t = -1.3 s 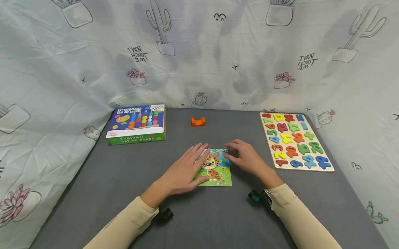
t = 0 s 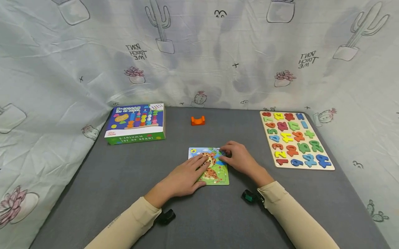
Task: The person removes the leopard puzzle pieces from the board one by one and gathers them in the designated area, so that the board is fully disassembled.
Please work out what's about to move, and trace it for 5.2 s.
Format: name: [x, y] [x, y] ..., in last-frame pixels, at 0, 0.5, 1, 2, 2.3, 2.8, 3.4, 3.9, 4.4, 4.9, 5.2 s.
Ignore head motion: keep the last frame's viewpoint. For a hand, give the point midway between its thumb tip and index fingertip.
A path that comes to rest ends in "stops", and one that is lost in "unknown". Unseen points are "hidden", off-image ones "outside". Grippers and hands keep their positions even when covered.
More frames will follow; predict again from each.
leopard puzzle board: [209, 165] [200, 164] stops
blue-green sky corner puzzle piece: [218, 155] [218, 155] [218, 155] [218, 155] [218, 155] [218, 155] [218, 155] [202, 145] [203, 146] [204, 146] [213, 142]
left hand: [207, 174] [197, 172] stops
right hand: [217, 156] [209, 154] [209, 150] [211, 151] [211, 149] [211, 148] [210, 149] [208, 150] [209, 148] [211, 147] [221, 142]

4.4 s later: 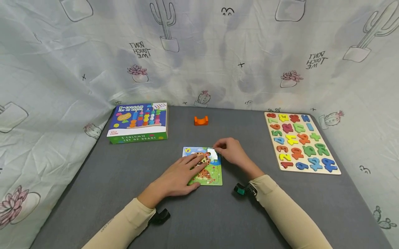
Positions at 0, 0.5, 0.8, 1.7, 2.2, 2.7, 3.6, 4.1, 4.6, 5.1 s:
blue-green sky corner puzzle piece: [213, 154] [214, 153] [223, 149] [255, 154] stops
right hand: [212, 149] [215, 148] [225, 143] [256, 148] [257, 148] [257, 148] [253, 146] [239, 144] [226, 149] [214, 160]

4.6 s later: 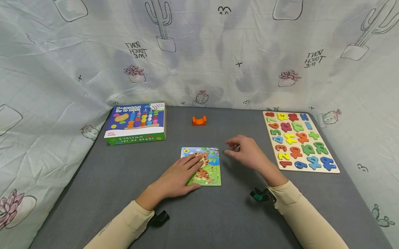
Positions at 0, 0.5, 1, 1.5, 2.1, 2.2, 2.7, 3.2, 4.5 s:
right hand: [224, 149] [212, 160] [212, 167] [213, 166] [213, 166] [213, 165] [213, 160] stops

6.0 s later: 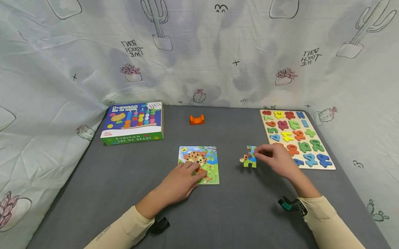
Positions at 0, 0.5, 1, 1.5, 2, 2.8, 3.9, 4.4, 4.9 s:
puzzle piece with leopard cheek and blue pond: [249, 160] [256, 167] stops
right hand: [253, 157] [259, 161] [259, 160] [258, 161] [252, 156] [208, 172] [209, 169] [210, 170] [217, 166]

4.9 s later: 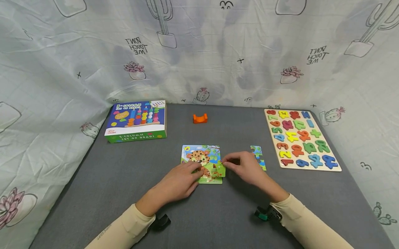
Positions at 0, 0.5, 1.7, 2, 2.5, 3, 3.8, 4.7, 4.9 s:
green grass corner puzzle piece: [218, 170] [240, 168] [263, 182] stops
left hand: [200, 179] [200, 178] [201, 179] [201, 179] [201, 179] [201, 179] [190, 168] stops
right hand: [220, 165] [244, 165] [264, 179] [264, 180] [263, 183] [263, 180] [225, 159] [207, 158] [205, 158]

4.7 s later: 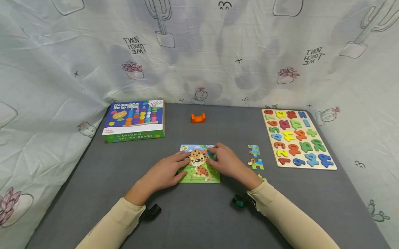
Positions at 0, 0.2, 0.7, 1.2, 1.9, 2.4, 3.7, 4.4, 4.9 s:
right hand: [205, 157] [204, 157] [203, 154] [204, 154] [204, 151] [204, 151] [203, 151] [203, 151] [206, 146]

